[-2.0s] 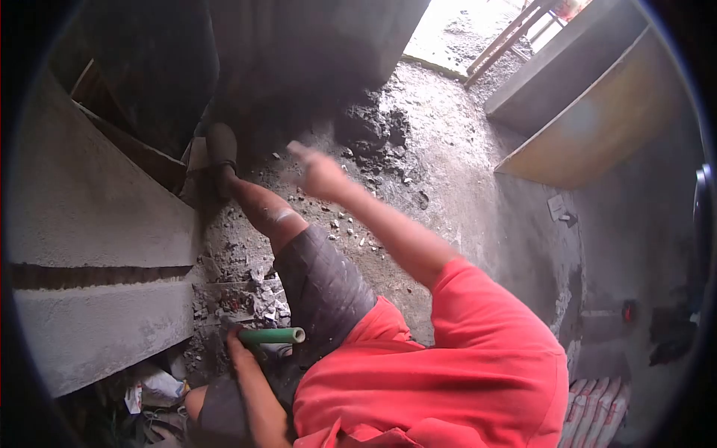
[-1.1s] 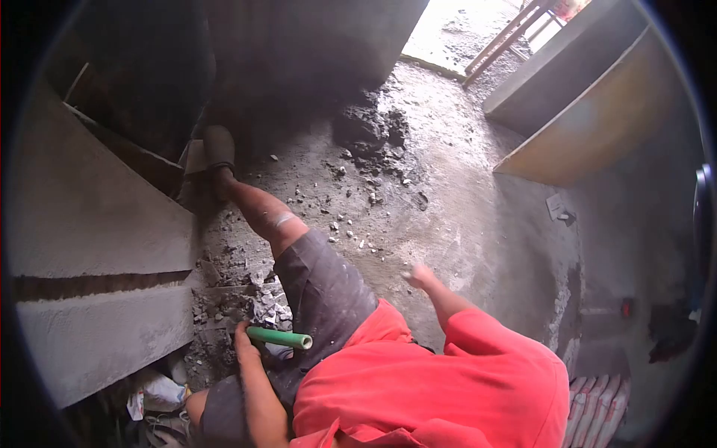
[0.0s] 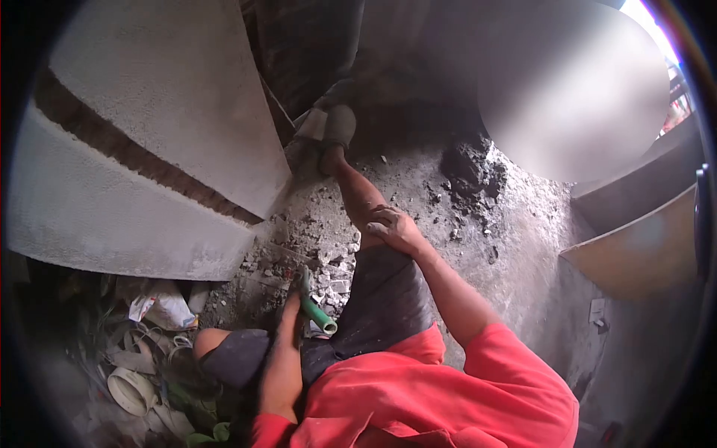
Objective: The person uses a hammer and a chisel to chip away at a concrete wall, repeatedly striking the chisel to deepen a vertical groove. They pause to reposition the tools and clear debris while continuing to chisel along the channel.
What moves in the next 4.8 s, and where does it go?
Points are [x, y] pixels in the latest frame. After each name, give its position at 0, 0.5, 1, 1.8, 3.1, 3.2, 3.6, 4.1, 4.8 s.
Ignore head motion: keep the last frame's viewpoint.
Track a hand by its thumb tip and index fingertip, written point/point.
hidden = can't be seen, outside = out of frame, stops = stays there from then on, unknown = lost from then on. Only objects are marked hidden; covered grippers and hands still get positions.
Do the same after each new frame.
claw hammer with green handle: [313, 310] [309, 301] [317, 225] [313, 224] [304, 230] [302, 233] [274, 231] [279, 231] [257, 224]
chisel with green sleeve: [304, 280] [278, 266] [260, 264] [239, 235] [240, 239] [235, 238] [235, 239] [246, 242] [236, 240]
left hand: [298, 277]/[306, 281] [283, 272]/[278, 275] [264, 272]/[266, 279] [243, 242]/[239, 249] [244, 245]/[241, 254] [239, 244]/[237, 254] [240, 244]/[245, 252] [250, 249]/[246, 251] [238, 243]/[243, 251]
right hand: [372, 226]/[370, 220] [311, 315]/[311, 288] [327, 258]/[329, 257] [306, 229]/[307, 230] [295, 236]/[299, 240] [294, 241]/[299, 244] [269, 245]/[275, 232] [280, 245]/[288, 236] [265, 239]/[270, 228]

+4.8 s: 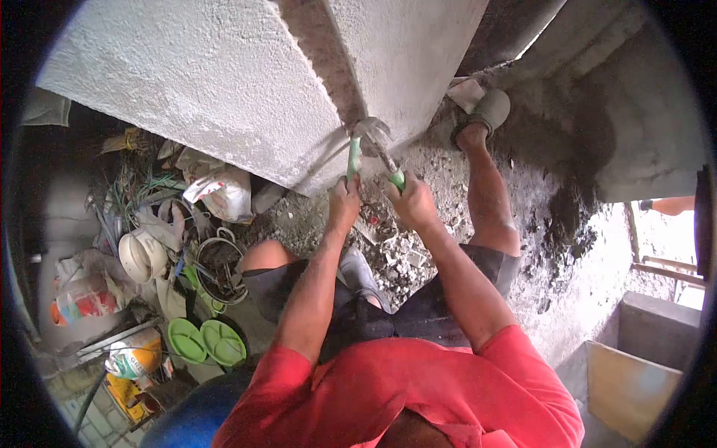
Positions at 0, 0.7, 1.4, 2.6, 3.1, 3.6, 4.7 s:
claw hammer with green handle: [390, 166] [419, 180] [402, 177] [458, 204] [452, 214] [401, 178] [434, 202]
chisel with green sleeve: [353, 168] [355, 166] [354, 166] [392, 213] [362, 167] [358, 166] [366, 167]
left hand: [356, 173]/[354, 182] [358, 172]/[357, 182] [361, 174]/[356, 181] [395, 209]/[394, 222] [366, 173]/[358, 180] [359, 171]/[352, 179] [368, 170]/[362, 177]
right hand: [392, 186]/[400, 178] [388, 190]/[401, 173] [400, 186]/[412, 183] [449, 211]/[445, 224] [439, 232]/[445, 236] [402, 194]/[420, 186] [422, 227]/[436, 215]

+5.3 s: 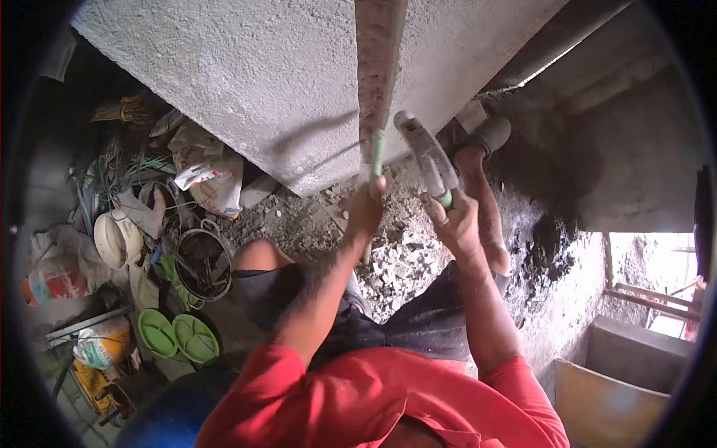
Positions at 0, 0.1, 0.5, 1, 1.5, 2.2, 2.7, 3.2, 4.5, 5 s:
claw hammer with green handle: [434, 170] [446, 166] [443, 209] [416, 189] [425, 203] [417, 169] [430, 207] [465, 234] [449, 215] [483, 214]
chisel with green sleeve: [375, 174] [383, 194] [371, 174] [369, 181] [369, 171] [364, 168] [364, 208] [364, 176] [376, 182] [379, 160]
left hand: [380, 176]/[379, 196] [383, 189]/[378, 202] [375, 179]/[370, 186] [373, 183]/[364, 191] [375, 178]/[368, 186] [369, 167]/[369, 177] [370, 207]/[366, 224] [371, 185]/[355, 191] [383, 196]/[366, 200] [385, 174]/[370, 179]
right hand: [423, 196]/[435, 191] [431, 196]/[440, 194] [430, 228]/[440, 231] [412, 204]/[424, 206] [420, 221]/[429, 217] [399, 189]/[411, 176] [425, 211]/[426, 218] [460, 233]/[452, 253] [441, 224]/[436, 229] [462, 231]/[462, 217]

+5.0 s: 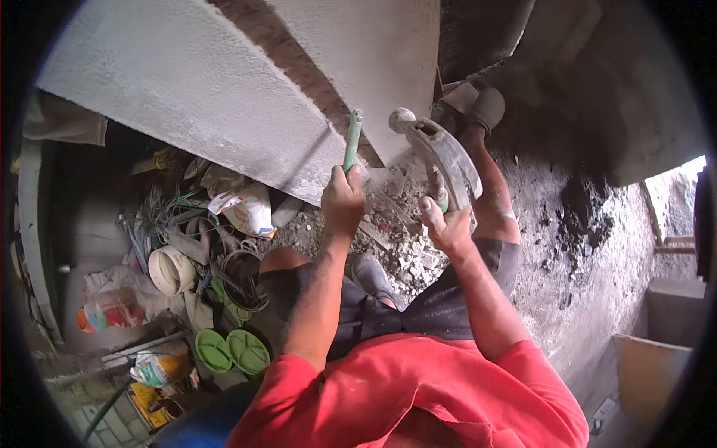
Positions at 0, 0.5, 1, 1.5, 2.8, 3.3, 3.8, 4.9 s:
claw hammer with green handle: [440, 174] [441, 178] [443, 207] [438, 180] [418, 192] [411, 174] [394, 172] [416, 189]
chisel with green sleeve: [350, 155] [377, 212] [363, 178] [341, 153] [361, 178] [356, 175] [358, 178] [365, 176]
left hand: [355, 164]/[348, 173] [374, 210]/[379, 225] [367, 188]/[357, 192] [344, 164]/[338, 174] [364, 186]/[355, 192] [359, 180]/[357, 191] [361, 184]/[359, 192] [367, 182]/[363, 189]
right hand: [418, 192]/[424, 183] [427, 185]/[430, 199] [437, 205]/[435, 224] [422, 198]/[425, 212] [407, 195]/[407, 211] [389, 189]/[394, 193] [374, 186]/[387, 177] [402, 204]/[409, 206]

